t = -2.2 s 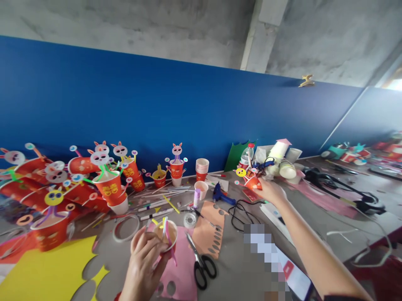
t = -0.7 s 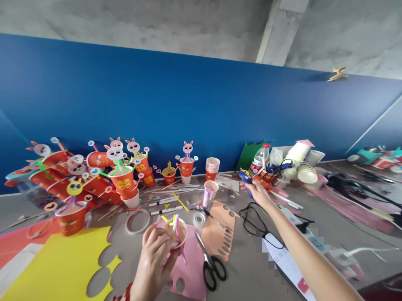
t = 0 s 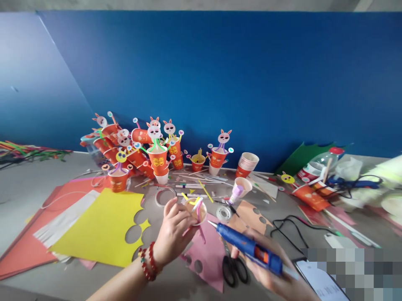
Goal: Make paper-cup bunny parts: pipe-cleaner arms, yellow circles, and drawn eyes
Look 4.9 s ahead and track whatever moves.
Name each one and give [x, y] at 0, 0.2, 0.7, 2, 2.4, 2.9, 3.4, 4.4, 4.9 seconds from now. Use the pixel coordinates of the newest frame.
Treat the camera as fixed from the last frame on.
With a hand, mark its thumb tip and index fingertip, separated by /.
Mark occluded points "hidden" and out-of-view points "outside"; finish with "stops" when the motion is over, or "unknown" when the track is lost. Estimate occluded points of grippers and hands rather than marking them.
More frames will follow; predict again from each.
blue hot glue gun: [245, 246] [241, 245] [235, 246] [236, 248] [236, 249] [235, 248] [276, 249] [269, 208] [266, 194]
left hand: [196, 221]/[199, 225] [197, 221]/[199, 224] [199, 224]/[200, 226] [200, 226]/[200, 228] stops
right hand: [244, 256]/[238, 249] [248, 258]/[243, 237] [237, 256]/[230, 250] [243, 257]/[234, 239] [245, 260]/[235, 242] [244, 254]/[237, 255] [266, 254]/[254, 256] [273, 215]/[274, 208] [261, 200]/[264, 194]

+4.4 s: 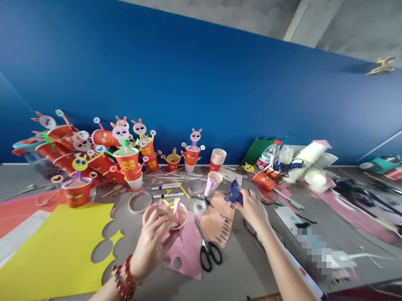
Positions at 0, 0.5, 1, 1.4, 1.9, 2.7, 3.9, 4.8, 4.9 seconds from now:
red paper cup with pink, white and yellow straws: [177, 217] [175, 217] [175, 219] [177, 220] [179, 223] [181, 226] stops
blue hot glue gun: [236, 195] [233, 183] stops
left hand: [177, 226]/[180, 228] [176, 225]/[178, 227] [180, 227]/[180, 228] [181, 228]/[181, 231] [182, 231]/[184, 232] [184, 233]/[184, 234] [185, 234]/[185, 236] stops
right hand: [239, 201]/[240, 194] [229, 189]/[232, 184] [185, 232]/[182, 221] [185, 232]/[184, 223] [186, 235]/[185, 229] [187, 236]/[189, 233] [188, 235]/[189, 235] stops

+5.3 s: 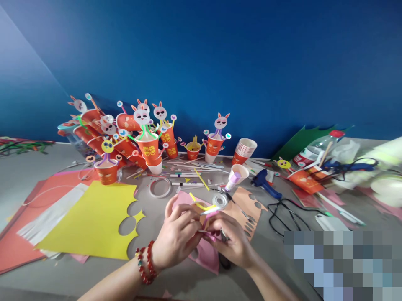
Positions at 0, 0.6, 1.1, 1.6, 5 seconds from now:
red paper cup with pink, white and yellow straws: [203, 222] [199, 218] [200, 235] [195, 249] [182, 251]
blue hot glue gun: [264, 183] [264, 183] [264, 183] [264, 183] [263, 254]
left hand: [201, 228]/[203, 230] [205, 234]/[200, 203] [195, 228]/[205, 214] [187, 232]/[205, 233] [169, 235]/[197, 233]
right hand: [207, 235]/[208, 235] [210, 237]/[207, 234] [222, 238]/[217, 223] [220, 234]/[211, 220] [278, 274]/[271, 280]

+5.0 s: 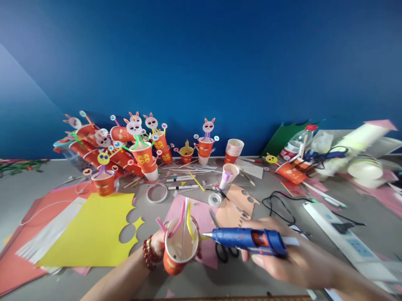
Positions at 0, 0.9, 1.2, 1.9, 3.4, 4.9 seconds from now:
blue hot glue gun: [250, 240] [238, 236] [238, 237] [241, 237] [241, 238] [258, 203]
left hand: [166, 234]/[193, 231] [166, 226]/[188, 227] [166, 227]/[191, 229] [167, 228]/[193, 230] stops
right hand: [258, 251]/[253, 258] [255, 258]/[257, 257] [255, 258]/[259, 252] [251, 255]/[263, 251] [254, 256]/[262, 250] [262, 211]/[257, 208]

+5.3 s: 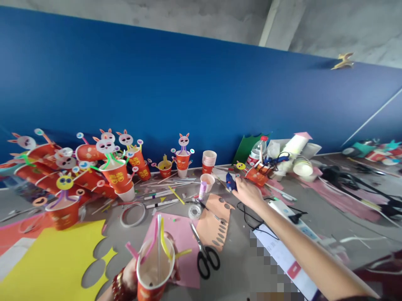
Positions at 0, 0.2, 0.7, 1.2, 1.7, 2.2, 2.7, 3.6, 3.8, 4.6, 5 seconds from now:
red paper cup with pink, white and yellow straws: [155, 270] [155, 270] [149, 270] [153, 269] [155, 268] [158, 273] [159, 276] [161, 277] [161, 278] [160, 280] [160, 281]
left hand: [142, 256]/[172, 251] [144, 254]/[173, 255] [140, 245]/[165, 249] [143, 248]/[168, 253] [147, 244]/[171, 257] [158, 241]/[175, 267] [159, 247]/[180, 273] [159, 249]/[181, 277] [160, 248]/[185, 273] [160, 257]/[188, 253] [154, 258]/[190, 275]
right hand: [235, 188]/[236, 181] [230, 191]/[231, 184] [185, 255]/[188, 253] [175, 257]/[175, 250] [178, 257]/[172, 251] [180, 266]/[175, 253] [179, 284]/[173, 267] [181, 283]/[183, 273] [181, 281]/[183, 271] [181, 284]/[180, 274] [181, 286]/[181, 276]

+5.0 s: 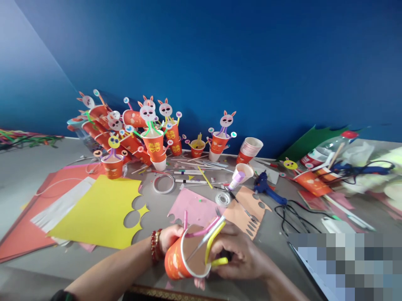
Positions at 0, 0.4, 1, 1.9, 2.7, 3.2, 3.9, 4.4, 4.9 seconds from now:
red paper cup with pink, white and yellow straws: [188, 255] [188, 256] [187, 253] [190, 246] [191, 242] [194, 239] [195, 235] [195, 236] [201, 221]
left hand: [183, 231]/[215, 260] [183, 233]/[214, 262] [181, 225]/[197, 268] [189, 219]/[203, 259] [186, 215]/[202, 253] [188, 216]/[204, 228] [190, 216]/[204, 221] [190, 218]/[205, 214] [188, 213]/[202, 199]
right hand: [213, 274]/[210, 261] [216, 275]/[212, 263] [212, 268]/[210, 255] [214, 253]/[212, 246] [216, 246]/[212, 239] [218, 242]/[215, 236] [218, 237]/[215, 232] [218, 240]/[214, 235] [218, 228]/[216, 225]

